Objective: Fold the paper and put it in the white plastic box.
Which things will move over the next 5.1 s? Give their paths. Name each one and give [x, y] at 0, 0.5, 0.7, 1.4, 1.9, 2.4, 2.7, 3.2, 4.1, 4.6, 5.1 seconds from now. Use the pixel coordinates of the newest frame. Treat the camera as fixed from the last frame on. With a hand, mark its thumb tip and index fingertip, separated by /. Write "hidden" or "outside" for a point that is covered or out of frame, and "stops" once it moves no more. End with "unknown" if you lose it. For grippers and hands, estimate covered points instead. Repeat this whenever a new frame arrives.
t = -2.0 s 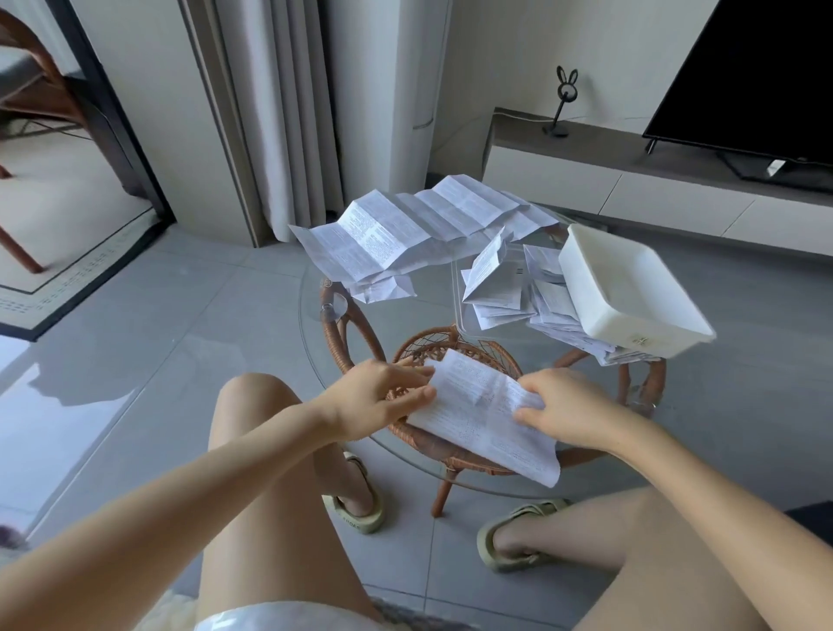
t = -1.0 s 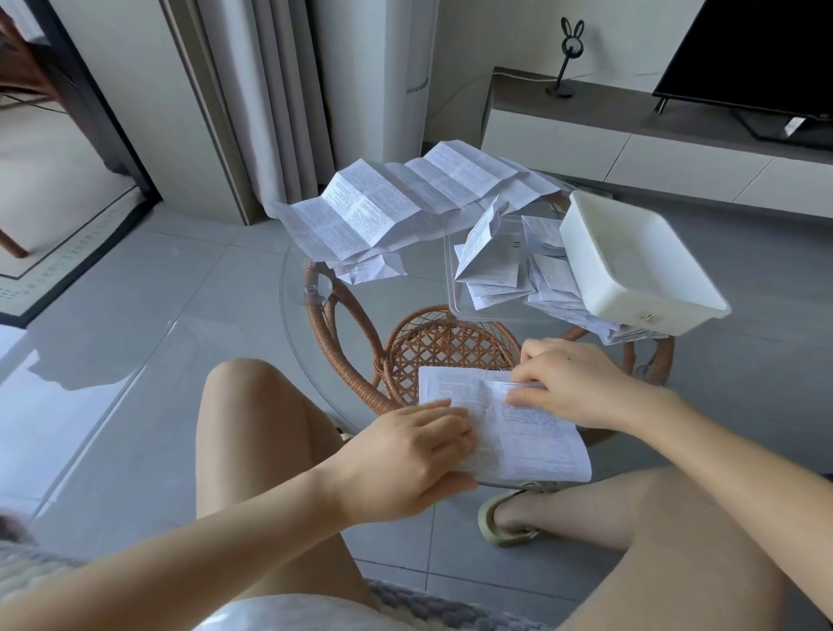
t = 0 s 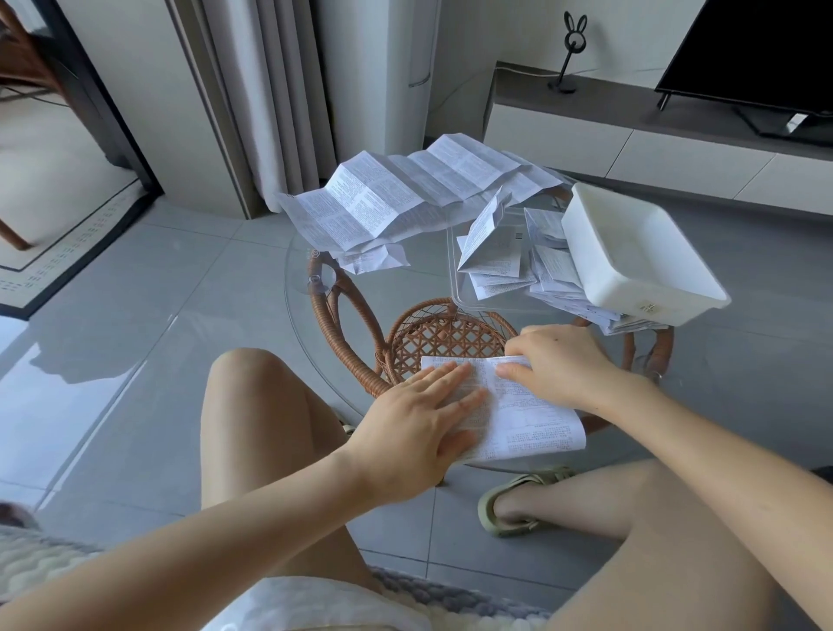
folded printed paper leaflet: [502, 409] [499, 412] [506, 419] [499, 412] [499, 412] [498, 410] [483, 447] [487, 422] [481, 393] stops
left hand: [467, 429]/[475, 388] [473, 439]/[481, 388] [474, 439]/[481, 387] [468, 471]/[486, 423] [469, 463]/[475, 445] [402, 446]/[391, 438] [422, 456]/[463, 425] [417, 440]/[428, 446] [443, 393]/[428, 374] [434, 375]/[416, 367] [448, 389]/[453, 380]
right hand: [492, 359]/[518, 366] [523, 431]/[517, 402] [585, 432]/[578, 401] [492, 461]/[495, 414] [494, 456]/[494, 414] [489, 459]/[495, 418] [522, 462]/[496, 439] [545, 454]/[486, 435] [513, 388]/[544, 421] [517, 381]/[535, 411] [519, 380]/[538, 409]

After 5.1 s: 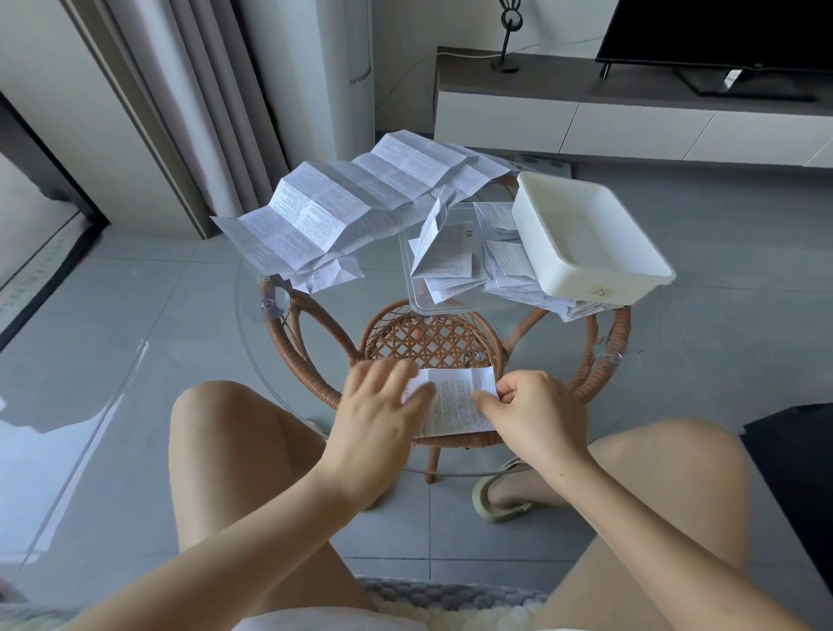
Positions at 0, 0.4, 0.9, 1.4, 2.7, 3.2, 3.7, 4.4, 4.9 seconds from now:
folded printed paper leaflet: [446, 402] [438, 398] [448, 400] [450, 404] [488, 237] [493, 241] stops
creased printed paper leaflet: [346, 196] [346, 196] [346, 196] [346, 196] [346, 191] [369, 184] outside [275, 221] [349, 253]
left hand: [412, 401]/[418, 390] [429, 414]/[437, 404] [421, 424]/[446, 395] [412, 487]/[448, 415] [367, 225]/[347, 180] [318, 128]/[329, 118] outside [293, 68]/[297, 122] [217, 214]/[204, 140]
right hand: [482, 381]/[504, 407] [450, 414]/[490, 367] [491, 411]/[487, 382] [496, 406]/[484, 381] [513, 233]/[515, 225] [497, 151]/[495, 169] [360, 55]/outside [305, 259]/[361, 64] [494, 224]/[410, 203]

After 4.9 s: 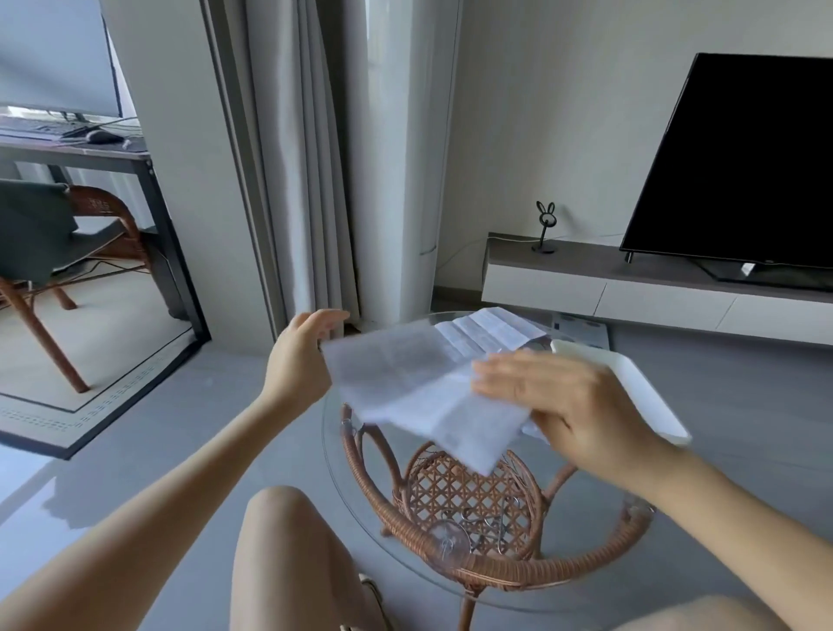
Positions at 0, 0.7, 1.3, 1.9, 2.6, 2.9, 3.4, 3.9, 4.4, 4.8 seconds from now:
creased printed paper leaflet: [429, 390] [474, 528] [460, 525] [470, 503] [459, 487] [462, 495] [460, 492] [460, 493] [452, 486] [460, 493]
left hand: [340, 354]/[344, 310] [415, 474]/[403, 485] [440, 519]/[440, 498] [422, 543]/[430, 542] [460, 490]/[460, 495] [455, 517]/[466, 502] [448, 504]/[460, 487] [450, 511]/[460, 486] [454, 519]/[448, 476] [453, 520]/[446, 474]
right hand: [528, 384]/[477, 368] [598, 559]/[529, 554] [530, 598]/[503, 584] [473, 461]/[476, 470] [454, 445]/[458, 453] [454, 444]/[458, 453] [448, 437]/[453, 445] [446, 437]/[452, 444] [465, 489]/[471, 478] [491, 521]/[482, 505]

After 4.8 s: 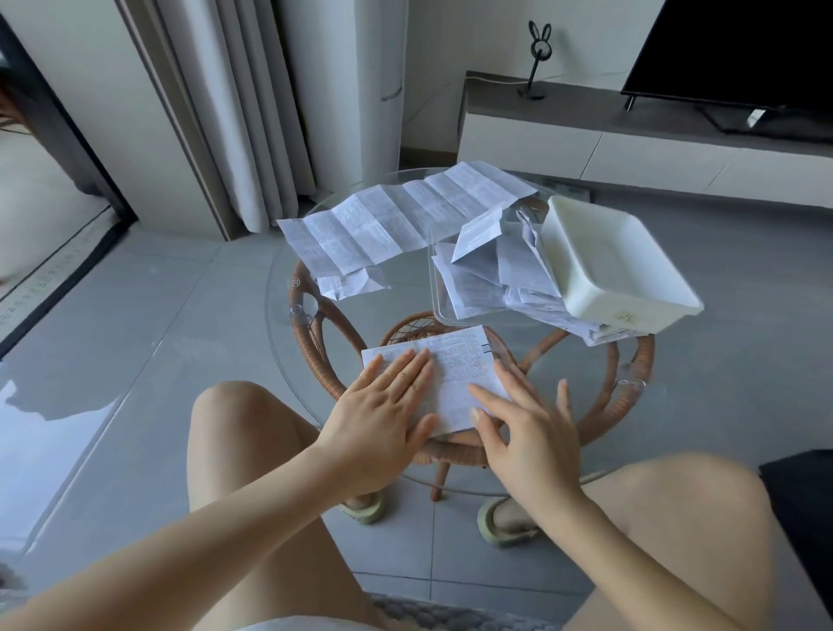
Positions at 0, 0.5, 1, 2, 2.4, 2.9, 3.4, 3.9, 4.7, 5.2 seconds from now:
creased printed paper leaflet: [440, 384] [441, 386] [451, 400] [497, 456] [493, 434] [478, 427] [476, 423] [479, 424] [481, 429] [488, 432]
left hand: [432, 412]/[422, 363] [416, 408]/[423, 374] [401, 418]/[413, 381] [441, 441]/[436, 447] [430, 427]/[427, 437] [428, 426]/[426, 405] [420, 418]/[424, 424] [419, 417]/[426, 410] [448, 436]/[474, 403] [469, 432]/[480, 408]
right hand: [475, 411]/[464, 394] [504, 413]/[484, 388] [539, 410]/[515, 367] [521, 482]/[525, 471] [520, 434]/[532, 457] [512, 429]/[523, 441] [512, 411]/[519, 421] [512, 411]/[519, 424] [517, 414]/[529, 433] [499, 433]/[519, 389]

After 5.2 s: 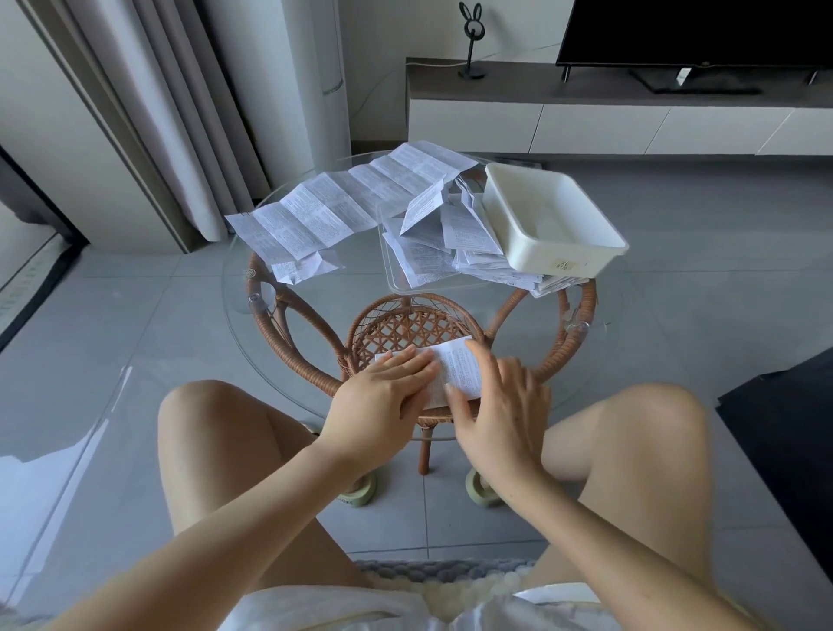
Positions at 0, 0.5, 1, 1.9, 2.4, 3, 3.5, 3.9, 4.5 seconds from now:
creased printed paper leaflet: [431, 373] [432, 376] [436, 377] [390, 291] [267, 124] [186, 127] [322, 195] [325, 202] [325, 202]
accordion-creased printed paper sheet: [350, 200] [350, 200] [350, 200] [350, 200] [349, 198] [368, 153] [377, 2] [347, 203] [397, 345]
left hand: [426, 386]/[437, 365] [410, 393]/[430, 368] [404, 431]/[413, 385] [359, 249]/[365, 252] [226, 135]/[221, 127] [178, 162]/[171, 153] [290, 211]/[287, 211] [215, 173]/[222, 174] [358, 392]/[363, 342]
right hand: [453, 383]/[468, 342] [451, 381]/[444, 323] [472, 368]/[446, 329] [468, 289]/[472, 308] [334, 249]/[339, 236] [343, 122]/[337, 135] outside [373, 202]/[364, 220] [489, 287]/[488, 304]

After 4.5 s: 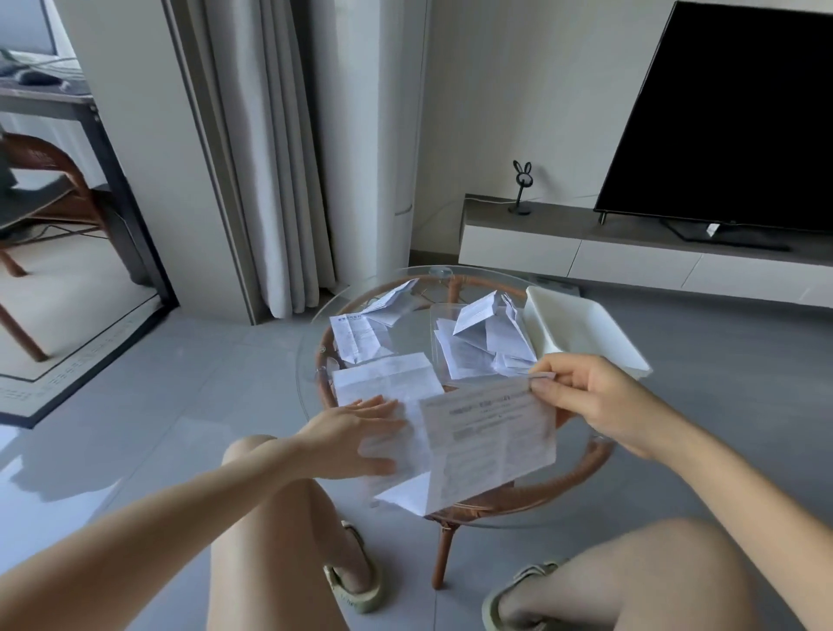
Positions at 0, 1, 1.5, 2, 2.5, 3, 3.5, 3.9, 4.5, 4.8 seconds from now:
accordion-creased printed paper sheet: [436, 429] [424, 458] [416, 463] [448, 459] [471, 460] [464, 457] stops
left hand: [403, 461]/[407, 421] [390, 384]/[381, 369] [389, 387]/[377, 373] [395, 398]/[379, 388] [410, 407]/[397, 386] [406, 396]/[402, 404] [391, 404]/[379, 424] [389, 404]/[372, 422] [392, 403]/[380, 419] [392, 404]/[380, 418]
right hand: [525, 385]/[523, 399] [443, 383]/[463, 383] [478, 481]/[479, 432] [521, 442]/[529, 452] [544, 429]/[542, 436] [536, 419]/[526, 420] [547, 421]/[530, 417] [413, 442]/[414, 432] [525, 466]/[528, 436] [538, 467]/[547, 437]

